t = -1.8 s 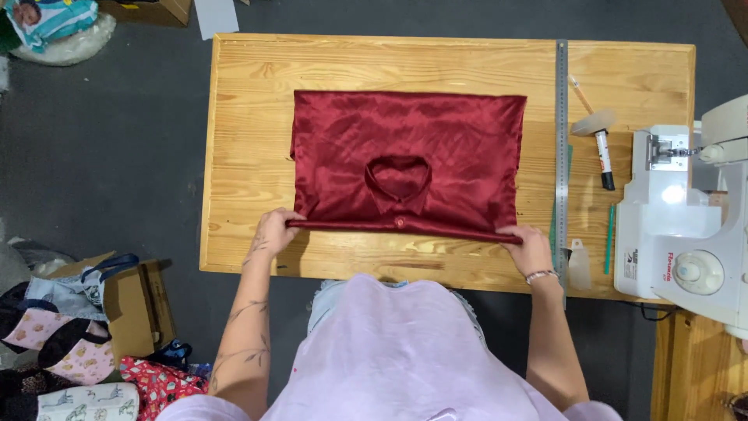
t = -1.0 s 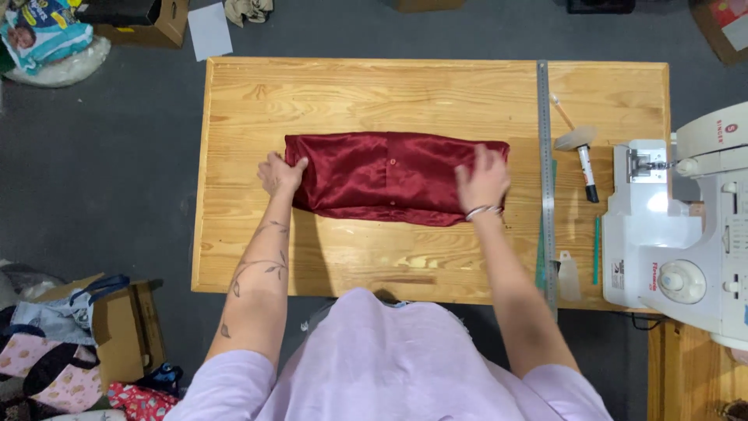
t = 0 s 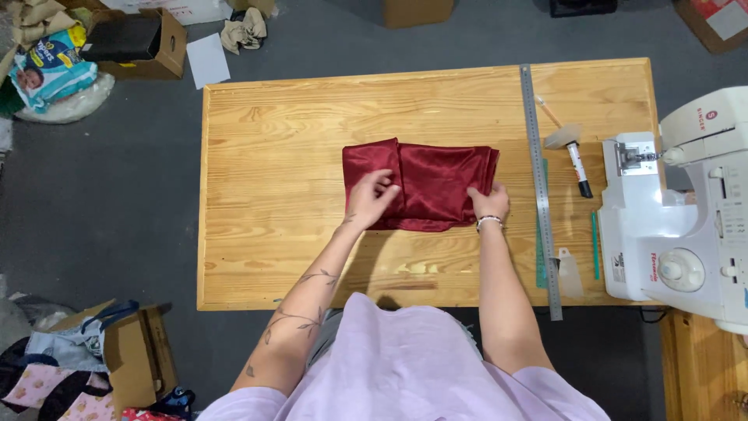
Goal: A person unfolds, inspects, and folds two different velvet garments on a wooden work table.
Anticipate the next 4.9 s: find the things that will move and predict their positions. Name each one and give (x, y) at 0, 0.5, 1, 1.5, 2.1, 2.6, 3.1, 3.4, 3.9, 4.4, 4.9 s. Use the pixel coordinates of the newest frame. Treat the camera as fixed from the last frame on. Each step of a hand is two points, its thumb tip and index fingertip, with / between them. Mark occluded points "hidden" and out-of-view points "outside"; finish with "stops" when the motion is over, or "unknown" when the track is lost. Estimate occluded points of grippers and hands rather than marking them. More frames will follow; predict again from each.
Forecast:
maroon satin shirt: (421, 186) (382, 183) (390, 189) (262, 121) (250, 129) stops
left hand: (398, 192)/(391, 173) (344, 181)/(338, 172) (385, 181)/(369, 183) (244, 133)/(247, 132) (251, 154)/(260, 163) (341, 361)/(332, 356) outside outside outside outside outside
right hand: (465, 189)/(495, 181) (357, 212)/(367, 184) (402, 234)/(402, 227) (365, 240)/(365, 237) (257, 257)/(255, 251) (344, 359)/(343, 346) outside outside outside outside outside

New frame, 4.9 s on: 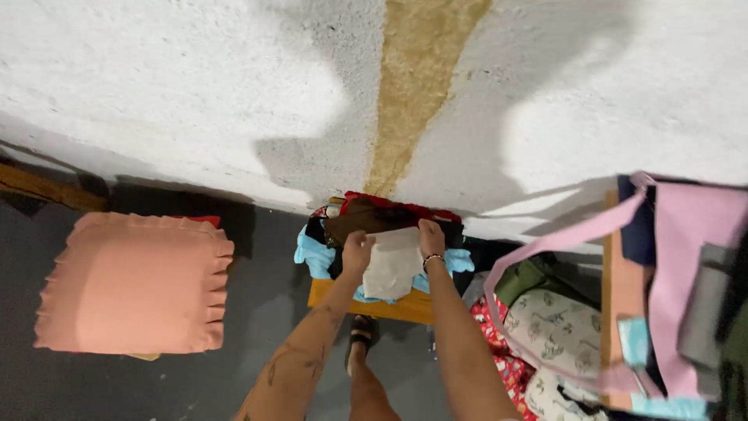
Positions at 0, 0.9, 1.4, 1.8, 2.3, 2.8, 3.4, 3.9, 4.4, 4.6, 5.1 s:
red velvet halter top: (395, 205) (421, 221) (457, 268) (420, 313) (365, 316) outside outside outside hidden outside outside
white folded cloth: (393, 262) (394, 280) (390, 283) (394, 263) (394, 259) (394, 259) hidden hidden hidden hidden hidden
left hand: (375, 239)/(365, 237) (349, 258)/(347, 258) (372, 243)/(366, 243) (399, 249)/(389, 264) (346, 293)/(346, 303) outside outside unknown
right hand: (418, 220)/(421, 220) (457, 218)/(452, 215) (479, 274)/(471, 274) (457, 293)/(444, 294) (426, 276)/(418, 259) outside outside unknown

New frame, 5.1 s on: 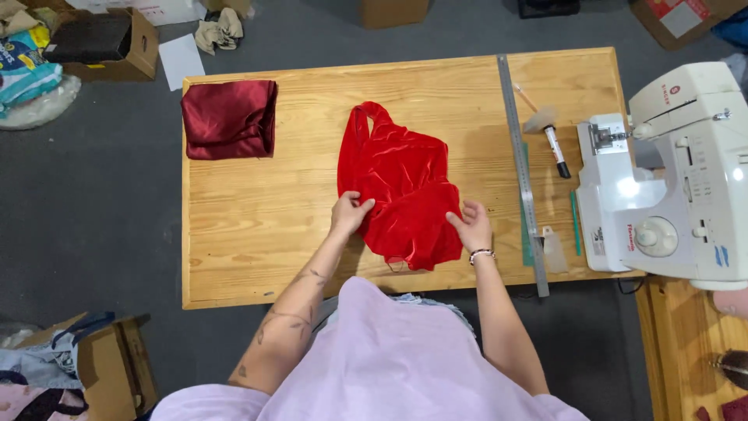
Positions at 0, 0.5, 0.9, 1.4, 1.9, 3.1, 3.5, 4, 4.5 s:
red velvet halter top: (400, 189) (400, 189) (394, 192) (389, 205) (397, 215) (418, 210) (418, 211) (416, 210) (388, 204)
left hand: (375, 198)/(358, 192) (359, 194)/(357, 193) (366, 215)/(360, 212) (348, 212)/(354, 207) (335, 208)/(345, 208) (373, 250)/(370, 247) (404, 258)/(387, 243) (332, 212)/(334, 210) (299, 196)/(294, 190)
right hand: (447, 211)/(465, 199) (455, 220)/(462, 222) (436, 219)/(454, 210) (440, 248)/(437, 242) (447, 229)/(456, 219) (433, 275)/(438, 261) (469, 222)/(465, 214) (519, 238)/(509, 216) (491, 215)/(490, 198)

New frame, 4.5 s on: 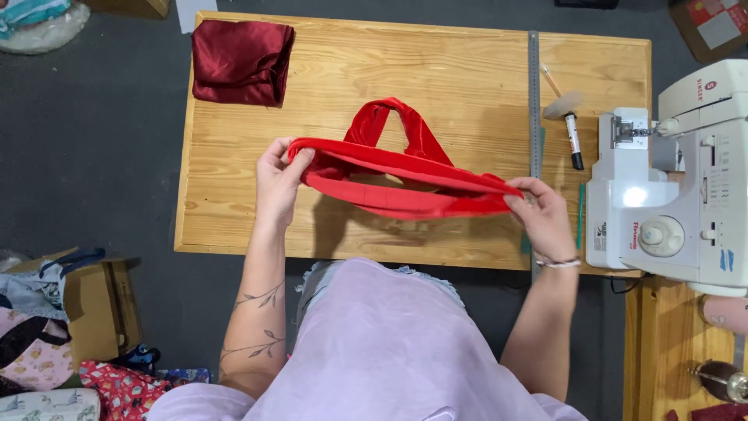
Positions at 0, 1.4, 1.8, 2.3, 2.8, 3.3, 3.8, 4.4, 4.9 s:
red velvet halter top: (401, 173) (403, 125) (401, 151) (403, 143) (413, 113) (399, 176) (397, 183) (399, 195) (397, 194)
left hand: (310, 152)/(306, 146) (309, 163)/(320, 152) (322, 205)/(322, 197) (307, 183)/(300, 182) (292, 148)/(306, 111) (319, 243)/(326, 229) (326, 252)/(322, 242) (338, 198)/(331, 197) (347, 184)/(339, 184)
right hand: (504, 199)/(506, 182) (485, 189)/(479, 176) (472, 229)/(467, 214) (482, 202)/(491, 199) (539, 163)/(543, 154) (475, 254)/(472, 245) (463, 258)/(465, 251) (460, 211)/(466, 205) (391, 181)/(401, 169)

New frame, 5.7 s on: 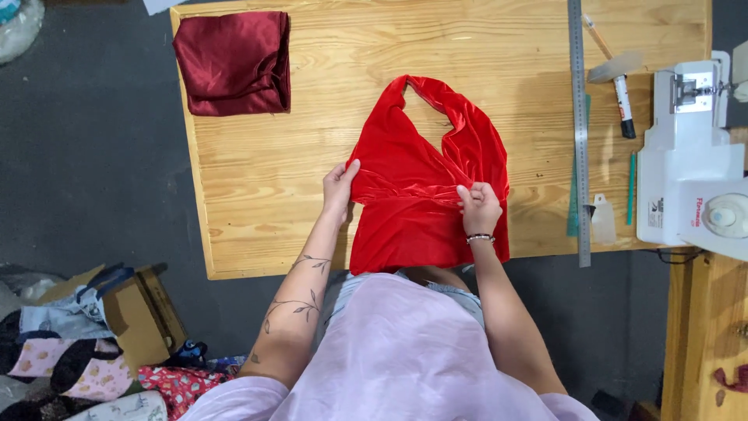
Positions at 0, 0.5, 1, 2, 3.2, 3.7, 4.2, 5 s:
red velvet halter top: (424, 187) (431, 190) (436, 183) (448, 182) (460, 216) (560, 184) (569, 24) (454, 133)
left hand: (361, 163)/(359, 167) (377, 139)/(355, 131) (414, 87)/(407, 84) (430, 71)/(430, 75) (450, 187)/(473, 158) (453, 162)/(451, 163) unknown
right hand: (459, 187)/(470, 188) (450, 184)/(455, 170) (456, 162)/(457, 161) (442, 140)/(447, 122) (467, 172)/(460, 162) (635, 108)/(619, 104) outside (475, 225)/(463, 222)

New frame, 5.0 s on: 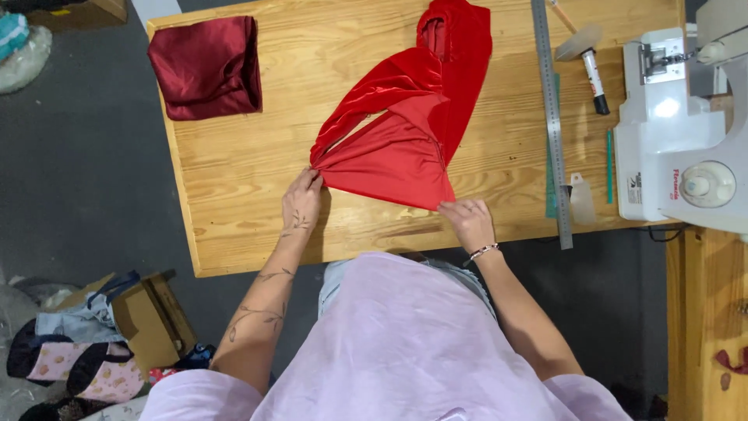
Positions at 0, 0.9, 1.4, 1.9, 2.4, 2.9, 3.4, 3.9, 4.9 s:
red velvet halter top: (411, 117) (403, 124) (405, 122) (400, 127) (402, 133) (412, 143) stops
left hand: (325, 187)/(326, 183) (323, 171)/(309, 165) (319, 179)/(312, 176) (303, 176)/(298, 177) (315, 181)/(300, 186) (499, 241)/(486, 253) (695, 372)/(690, 371) outside (588, 406)/(582, 396)
right hand: (449, 211)/(437, 209) (429, 158)/(436, 147) (440, 205)/(449, 193) (438, 221)/(443, 213) (442, 233)/(451, 218) (582, 292)/(586, 284) outside outside outside

